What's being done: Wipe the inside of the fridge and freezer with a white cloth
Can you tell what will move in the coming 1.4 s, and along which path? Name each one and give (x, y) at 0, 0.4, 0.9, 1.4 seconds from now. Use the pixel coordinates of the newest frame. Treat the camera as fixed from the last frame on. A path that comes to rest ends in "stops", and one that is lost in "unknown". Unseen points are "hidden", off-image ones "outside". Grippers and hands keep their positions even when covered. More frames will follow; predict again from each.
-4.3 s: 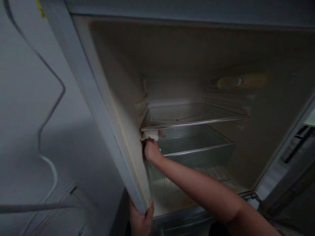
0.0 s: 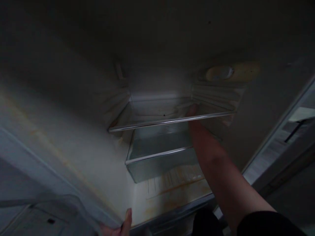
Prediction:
white cloth: hidden (207, 125) (201, 132) (197, 139)

